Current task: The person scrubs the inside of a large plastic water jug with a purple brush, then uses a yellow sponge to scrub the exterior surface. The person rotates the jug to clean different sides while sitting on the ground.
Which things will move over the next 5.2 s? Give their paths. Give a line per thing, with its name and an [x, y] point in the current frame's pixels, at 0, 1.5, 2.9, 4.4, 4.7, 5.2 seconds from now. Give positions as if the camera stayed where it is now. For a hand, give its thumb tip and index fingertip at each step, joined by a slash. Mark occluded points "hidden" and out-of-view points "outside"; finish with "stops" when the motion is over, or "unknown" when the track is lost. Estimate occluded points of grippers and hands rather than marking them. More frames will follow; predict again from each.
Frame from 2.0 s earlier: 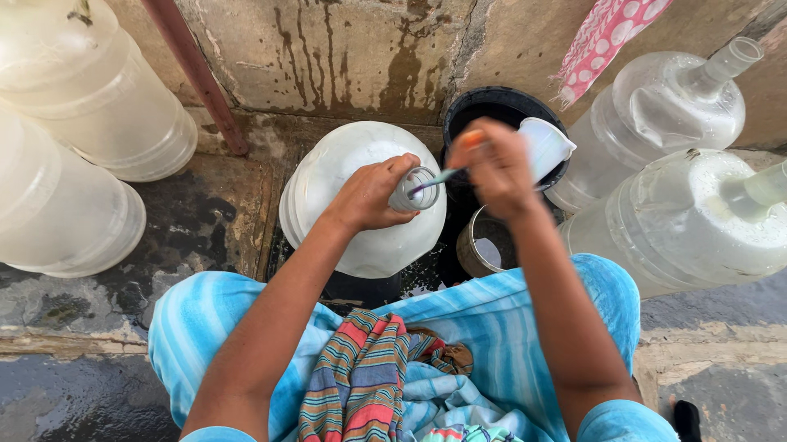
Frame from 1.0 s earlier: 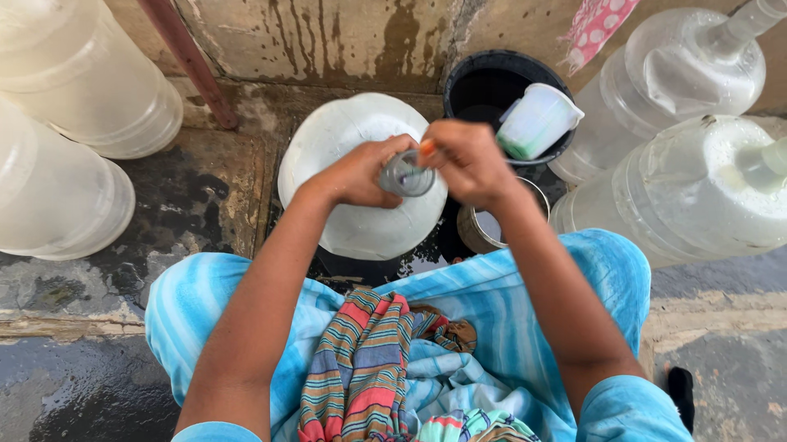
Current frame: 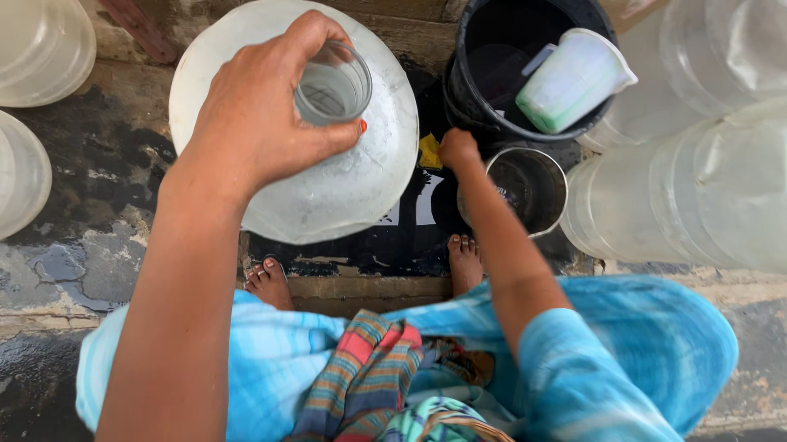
large clear plastic water jug: [299, 129] [309, 110] [249, 156] [253, 210] [239, 205] [243, 175]
yellow sponge: [429, 151] [429, 151] [383, 12] [230, 76] [258, 133] [265, 143]
left hand: [358, 129]/[340, 56] [361, 133]/[345, 56] [271, 131]/[255, 67] [206, 132]/[182, 100] [178, 134]/[161, 108] [138, 104]/[117, 82]
right hand: [440, 147]/[442, 149] [518, 178]/[532, 172] [407, 38]/[412, 15] [220, 109]/[234, 85] [280, 212]/[259, 129] [308, 214]/[277, 124]

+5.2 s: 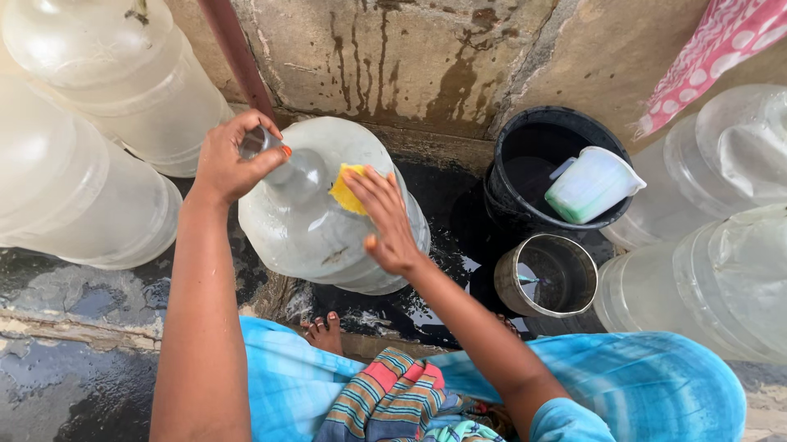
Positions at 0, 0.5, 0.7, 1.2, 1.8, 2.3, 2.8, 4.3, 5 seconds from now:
large clear plastic water jug: [332, 209] [332, 201] [333, 196] [325, 184] [339, 185] [348, 185] [356, 180] [339, 186] [345, 170]
yellow sponge: [350, 189] [423, 208] [387, 163] [384, 166] [382, 170] [405, 158] [449, 194] [366, 156] [422, 173]
left hand: [282, 155]/[272, 140] [259, 153]/[255, 136] [257, 154]/[256, 136] [226, 140]/[224, 123] [228, 131]/[222, 128] [249, 131]/[233, 111] [290, 133]/[269, 88] [295, 121]/[274, 115] [269, 124]/[256, 120]
right hand: [377, 238]/[362, 177] [438, 207]/[420, 200] [406, 215]/[390, 170] [455, 230]/[412, 235] [395, 217]/[380, 171] [395, 202]/[402, 164] [446, 192]/[443, 185] [367, 204]/[388, 150] [413, 198]/[426, 176]

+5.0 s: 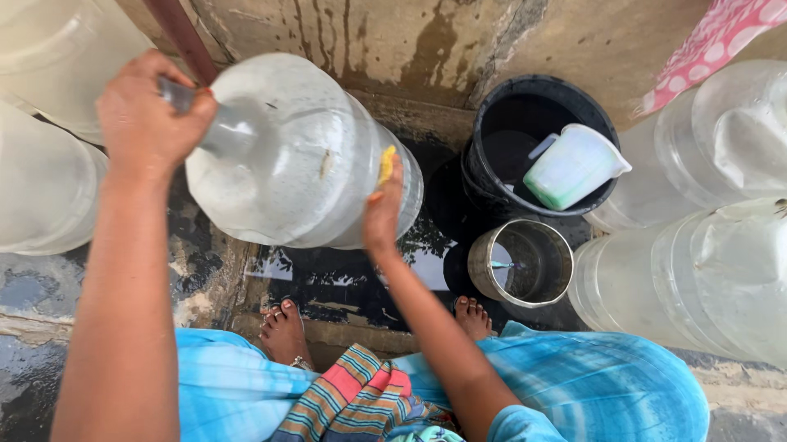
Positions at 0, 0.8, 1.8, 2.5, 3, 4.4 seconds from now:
large clear plastic water jug: [299, 157] [298, 158] [316, 167] [315, 159] [306, 156] [314, 181]
yellow sponge: [387, 163] [402, 165] [395, 163] [373, 166] [309, 184] hidden
left hand: [198, 101]/[180, 96] [180, 106]/[164, 101] [192, 109]/[164, 106] [192, 105]/[168, 107] [161, 113]/[142, 112] [159, 130]/[151, 126]
right hand: [379, 190]/[397, 161] [401, 182]/[411, 161] [382, 190]/[400, 159] [364, 205]/[384, 161] [302, 259]/[314, 192] [467, 200]/[433, 203]

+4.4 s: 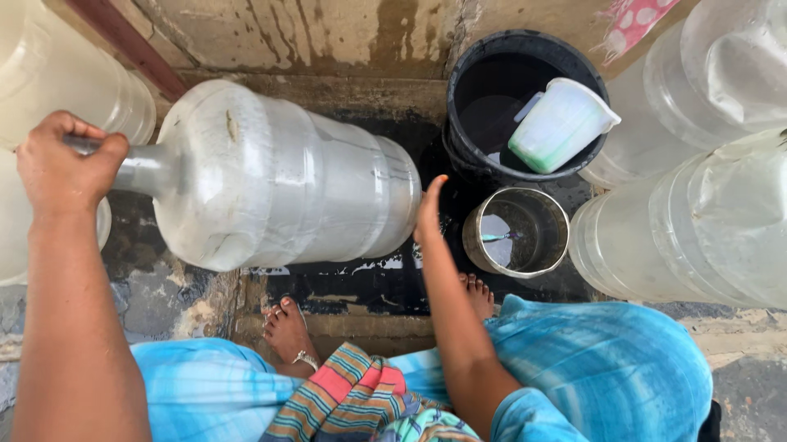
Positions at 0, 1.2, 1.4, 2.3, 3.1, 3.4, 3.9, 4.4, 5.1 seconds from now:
large clear plastic water jug: [280, 179] [288, 161] [282, 171] [263, 171] [261, 169] [260, 161] [263, 158] [270, 158] [271, 160]
yellow sponge: hidden [264, 215] [277, 129] [269, 207] [260, 233] [297, 210] [335, 188] [397, 158] [416, 162]
left hand: [105, 151]/[97, 149] [181, 130]/[131, 118] [189, 137]/[148, 119] [165, 125]/[126, 122] [165, 123]/[126, 116] [162, 123]/[119, 115] [161, 121]/[122, 113] [163, 123]/[128, 112] [140, 141]/[107, 135]
right hand: [448, 176]/[417, 183] [242, 293]/[247, 216] [260, 184]/[278, 120] [221, 294]/[272, 200] [252, 302]/[245, 240] [282, 271]/[279, 221] [308, 244]/[334, 185] [384, 172]/[402, 149] [414, 168]/[416, 155]

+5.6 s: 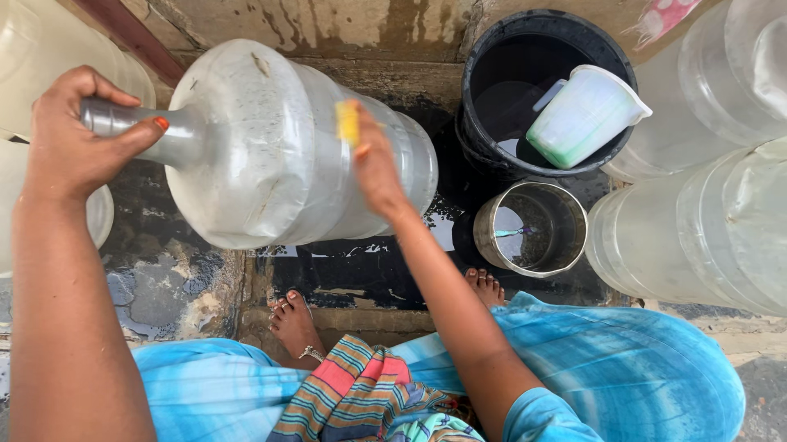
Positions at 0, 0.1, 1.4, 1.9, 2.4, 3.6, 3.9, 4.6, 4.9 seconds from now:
large clear plastic water jug: [293, 147] [291, 148] [291, 149] [289, 158] [290, 182] [274, 192] [263, 202] [275, 175] [289, 166]
yellow sponge: [348, 122] [384, 121] hidden [417, 146] [378, 158] [252, 198] [256, 116] [392, 164] [316, 176]
left hand: [155, 129]/[122, 123] [153, 131]/[120, 125] [134, 121]/[105, 125] [151, 120]/[110, 115] [168, 142]/[115, 136] [211, 145]/[158, 123] [207, 137]/[158, 119] [191, 137]/[149, 114] [175, 136]/[150, 118]
right hand: [364, 148]/[362, 111] [388, 136]/[401, 124] [448, 165]/[431, 159] [405, 154]/[424, 134] [362, 179]/[391, 140] [217, 283]/[255, 186] [238, 167]/[253, 97] [381, 182]/[409, 150] [323, 247]/[335, 163]

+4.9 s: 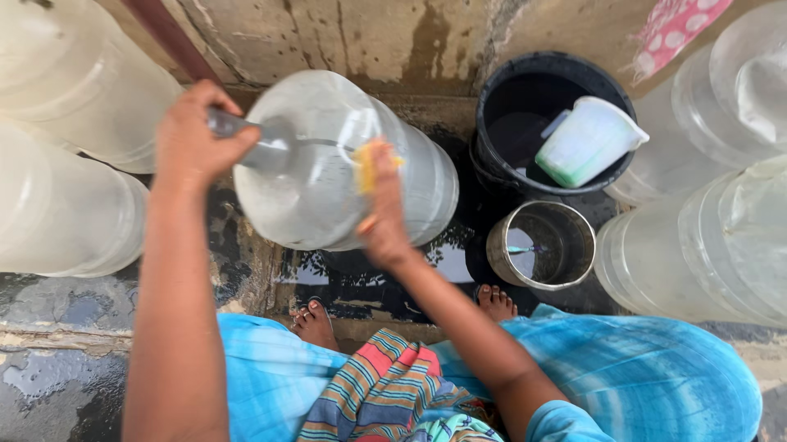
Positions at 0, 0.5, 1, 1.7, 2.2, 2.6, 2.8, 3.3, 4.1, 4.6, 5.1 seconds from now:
large clear plastic water jug: [341, 163] [336, 166] [338, 162] [336, 178] [338, 181] [344, 181] [344, 177] [343, 173] [330, 175] [326, 173] [332, 168]
yellow sponge: [369, 167] [453, 160] [412, 159] [438, 162] [442, 172] [463, 212] [455, 187] [407, 169] [380, 193] [331, 202] [405, 169]
left hand: [251, 134]/[233, 120] [220, 144]/[203, 136] [217, 138]/[201, 137] [207, 144]/[193, 144] [225, 137]/[208, 133] [234, 131]/[215, 126] [231, 131]/[212, 130] [233, 140]/[203, 124] [244, 157]/[204, 136] [251, 146]/[211, 130] [250, 145]/[216, 131]
right hand: [374, 227]/[383, 158] [456, 157]/[455, 149] [397, 175]/[417, 148] [435, 163]/[442, 152] [428, 182]/[449, 160] [492, 200]/[460, 205] [451, 186]/[455, 182] [389, 207]/[423, 158] [365, 230]/[390, 171] [317, 271]/[328, 197] [409, 184]/[417, 154]

